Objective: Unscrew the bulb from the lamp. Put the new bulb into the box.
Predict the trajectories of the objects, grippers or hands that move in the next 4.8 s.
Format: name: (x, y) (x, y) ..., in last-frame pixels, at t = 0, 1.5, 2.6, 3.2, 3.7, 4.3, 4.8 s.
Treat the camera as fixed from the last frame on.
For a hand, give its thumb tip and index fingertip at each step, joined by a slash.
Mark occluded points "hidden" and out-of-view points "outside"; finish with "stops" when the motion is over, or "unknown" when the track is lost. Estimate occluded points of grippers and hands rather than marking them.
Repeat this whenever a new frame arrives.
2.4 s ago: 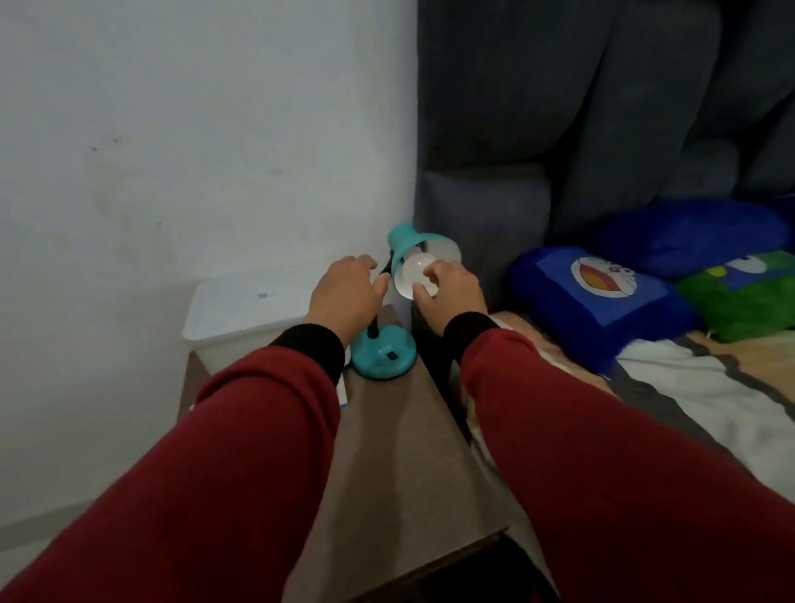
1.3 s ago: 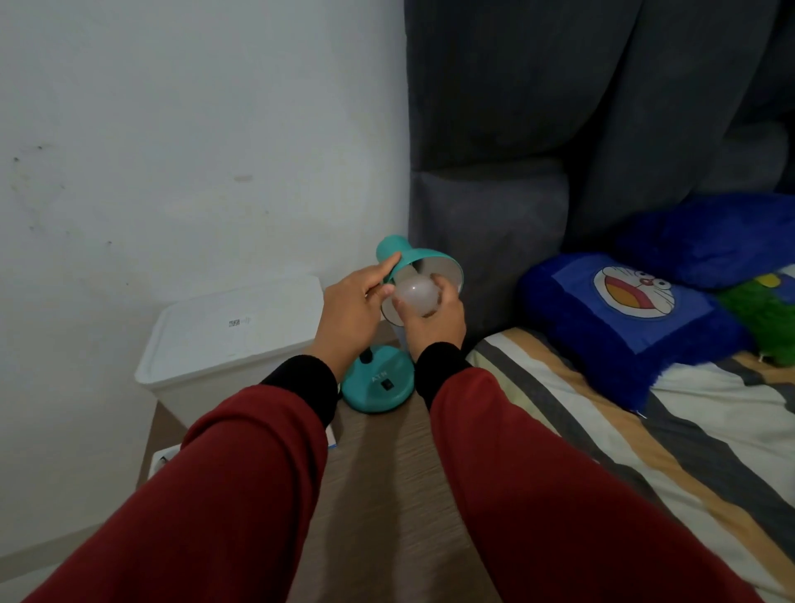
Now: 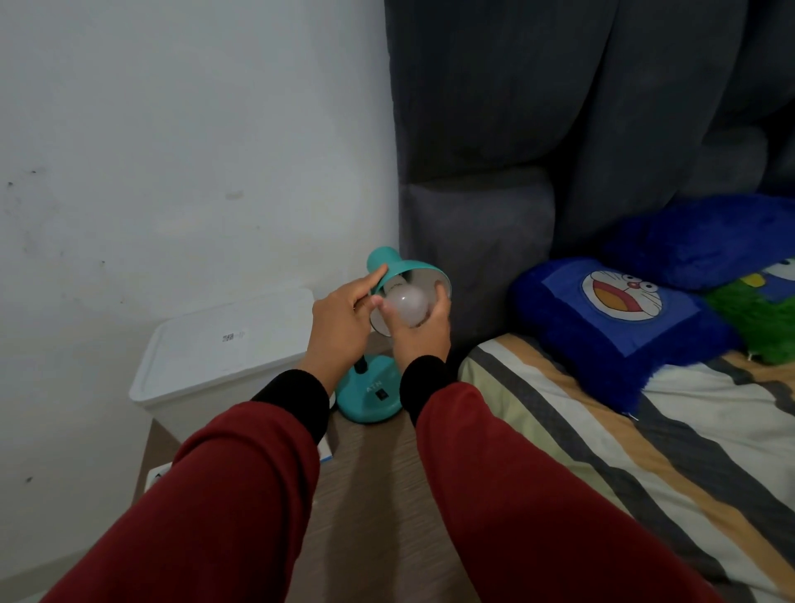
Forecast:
white light bulb: (406, 303) (407, 305) (415, 306) (412, 320) (376, 383) (337, 455) (342, 451)
blue and white bulb box: (324, 450) (324, 450) (324, 450) (324, 450) (324, 450) (324, 450) (295, 431)
left hand: (376, 296)/(383, 265) (376, 295)/(382, 264) (378, 295)/(383, 263) (347, 342)/(336, 322) (297, 411)/(288, 387) (285, 457)/(267, 422) (270, 439)/(268, 428)
right hand: (381, 301)/(430, 285) (387, 309)/(424, 285) (397, 308)/(422, 284) (383, 337)/(420, 298) (360, 402)/(386, 371) (321, 467)/(336, 424) (323, 459)/(342, 425)

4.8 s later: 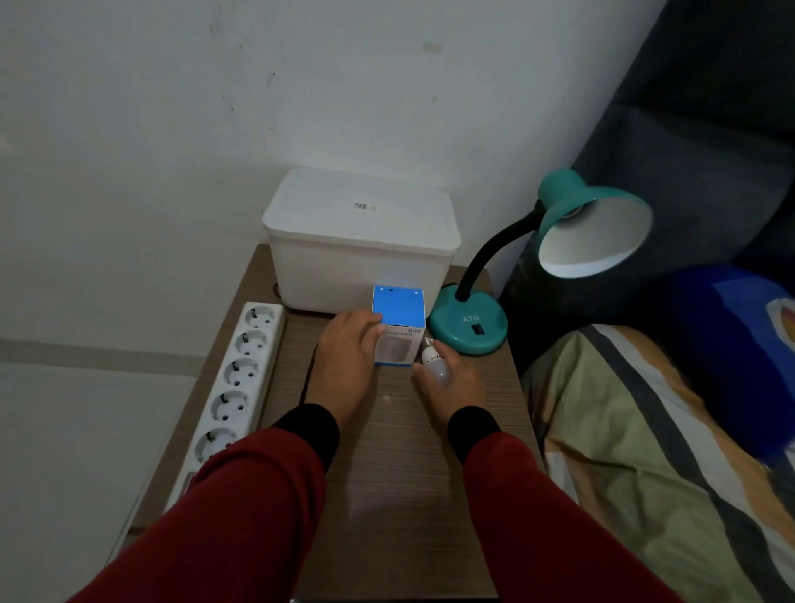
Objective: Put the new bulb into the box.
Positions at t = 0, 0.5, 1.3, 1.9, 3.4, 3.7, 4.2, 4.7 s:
white light bulb: hidden hidden (398, 306) (393, 303) (467, 306) (470, 304) (465, 304) (485, 288)
left hand: (376, 320)/(374, 310) (376, 315)/(367, 297) (376, 316)/(393, 256) (391, 319)/(386, 235) (397, 318)/(400, 269) (402, 318)/(403, 282) (393, 321)/(401, 291) (403, 300)/(402, 276)
right hand: (412, 363)/(434, 341) (410, 332)/(428, 309) (417, 297)/(431, 263) (388, 321)/(403, 294) (461, 286)/(475, 275) (463, 284)/(479, 277) (459, 284)/(473, 277) (473, 286)/(495, 255)

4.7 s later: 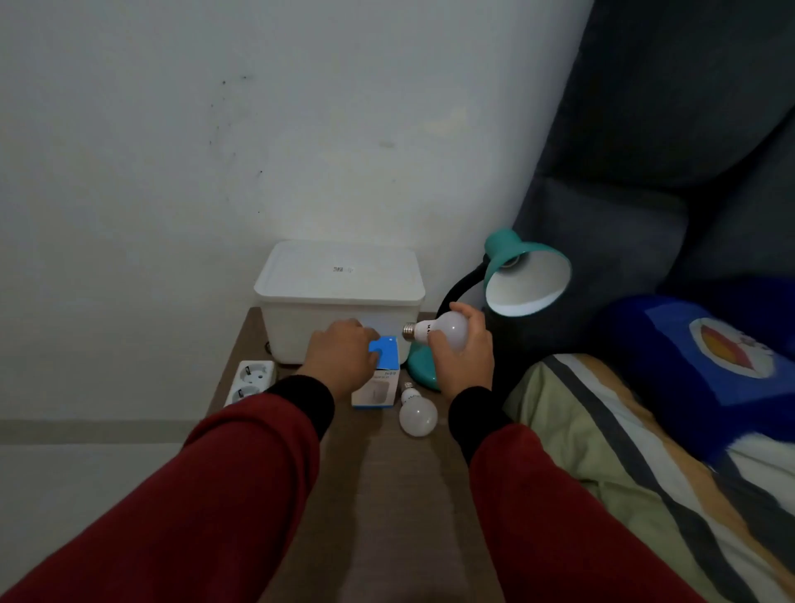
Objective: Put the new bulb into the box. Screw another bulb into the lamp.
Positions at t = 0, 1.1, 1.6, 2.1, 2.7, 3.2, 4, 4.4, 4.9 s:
white light bulb: (441, 331) (527, 284) (533, 281) (527, 277) stops
left hand: (377, 347)/(377, 326) (504, 258)/(521, 237) stops
right hand: (432, 330)/(449, 303) (506, 283)/(536, 283) (522, 269)/(532, 285) (508, 276)/(528, 283) (519, 271)/(525, 287) (510, 276)/(535, 281) (531, 274)/(511, 300) (519, 264)/(531, 282) (515, 270)/(532, 271)

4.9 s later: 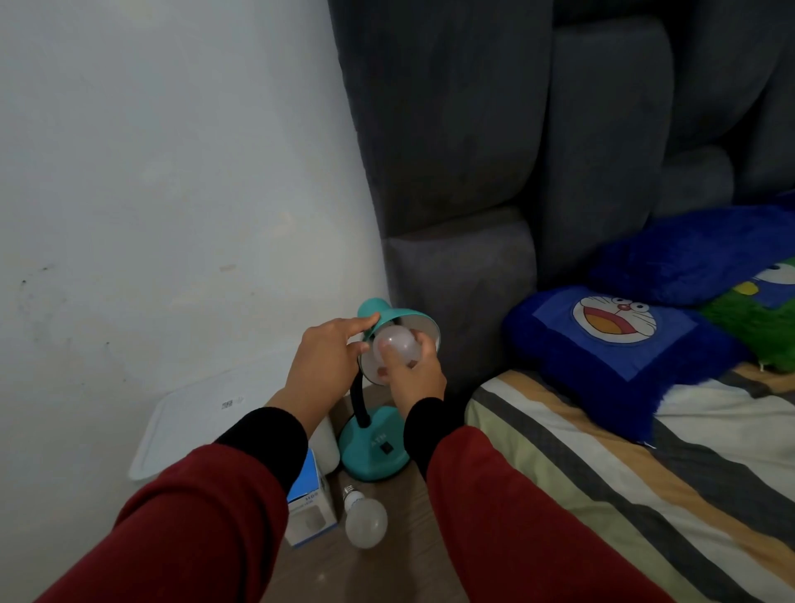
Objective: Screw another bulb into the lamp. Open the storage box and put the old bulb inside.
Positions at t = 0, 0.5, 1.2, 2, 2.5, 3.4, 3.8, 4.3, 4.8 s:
white storage box lid: (227, 405) (227, 405) (227, 405) (227, 405) (227, 405) (232, 404) (225, 400) (201, 386) (250, 592)
left hand: (363, 340)/(372, 310) (363, 339)/(375, 310) (311, 410)/(293, 386) (202, 503)/(189, 494) (144, 466)/(129, 469) (180, 421)/(152, 420) (173, 421)/(144, 445) (134, 411)/(111, 408) outside
right hand: (381, 342)/(405, 330) (384, 333)/(405, 335) (393, 389)/(419, 372) (334, 467)/(358, 439) (295, 403)/(319, 392) (272, 381)/(308, 361) (274, 378)/(316, 365) (261, 362)/(292, 336) (337, 552)/(366, 488)

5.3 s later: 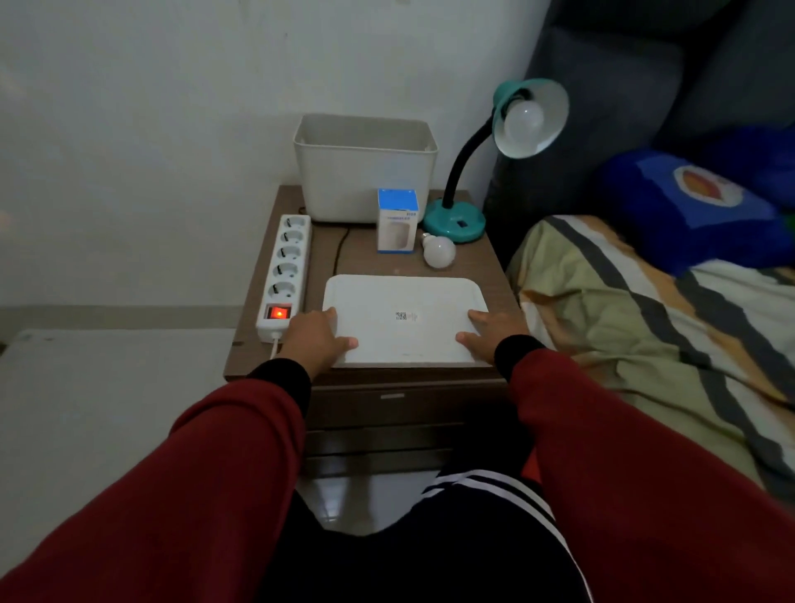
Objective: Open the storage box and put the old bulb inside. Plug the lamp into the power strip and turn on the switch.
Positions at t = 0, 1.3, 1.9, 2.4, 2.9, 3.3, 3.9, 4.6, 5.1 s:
white light bulb: (437, 250) (432, 243) (456, 119) (405, 89) (380, 154) (382, 155) (388, 146) stops
left hand: (356, 336)/(327, 309) (335, 229)/(316, 227) (333, 128)/(314, 125) (334, 108)/(324, 105) (340, 154)/(327, 148) (342, 154)/(332, 148) (335, 103)/(322, 103) (362, 242)/(329, 210) (369, 331)/(334, 303)
right hand: (459, 330)/(474, 309) (418, 245)/(439, 220) (439, 122)/(457, 108) (395, 101)/(398, 85) (379, 162)/(374, 150) (385, 163)/(381, 140) (410, 108)/(423, 104) (424, 250)/(437, 209) (434, 334)/(458, 307)

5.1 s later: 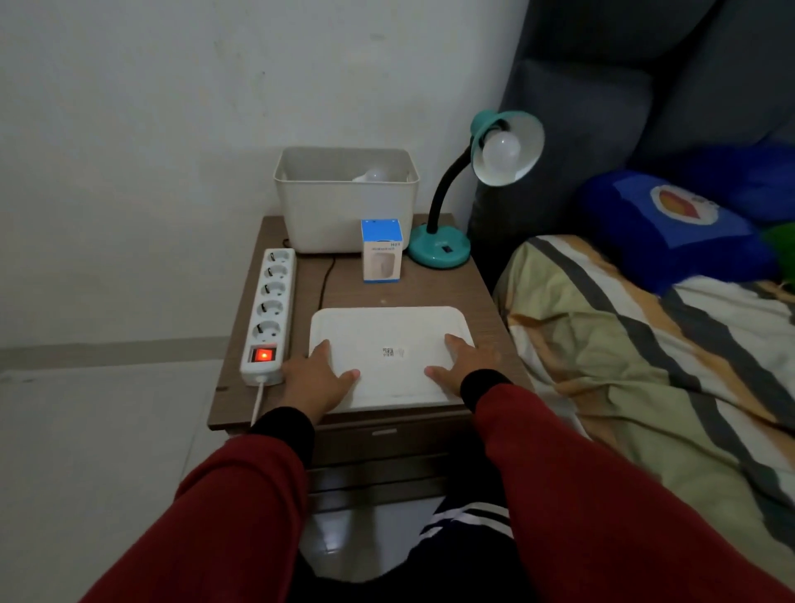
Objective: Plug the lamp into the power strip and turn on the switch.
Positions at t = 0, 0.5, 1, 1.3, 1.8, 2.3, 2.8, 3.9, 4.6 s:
white storage box lid: (391, 356) (390, 335) (356, 197) (346, 153) (344, 162) stops
left hand: (358, 369)/(321, 340) (353, 362)/(318, 317) (313, 215)/(273, 177) (308, 167)/(273, 137) (311, 170)/(283, 151) (309, 169)/(291, 163) (299, 168)/(282, 179) (239, 293)/(229, 286) (254, 343)/(247, 320)
right hand: (424, 367)/(448, 336) (432, 348)/(458, 317) (401, 198)/(432, 174) (389, 154)/(417, 137) (382, 161)/(407, 155) (385, 167)/(407, 174) (393, 171)/(404, 174) (296, 299)/(307, 273) (300, 343)/(323, 307)

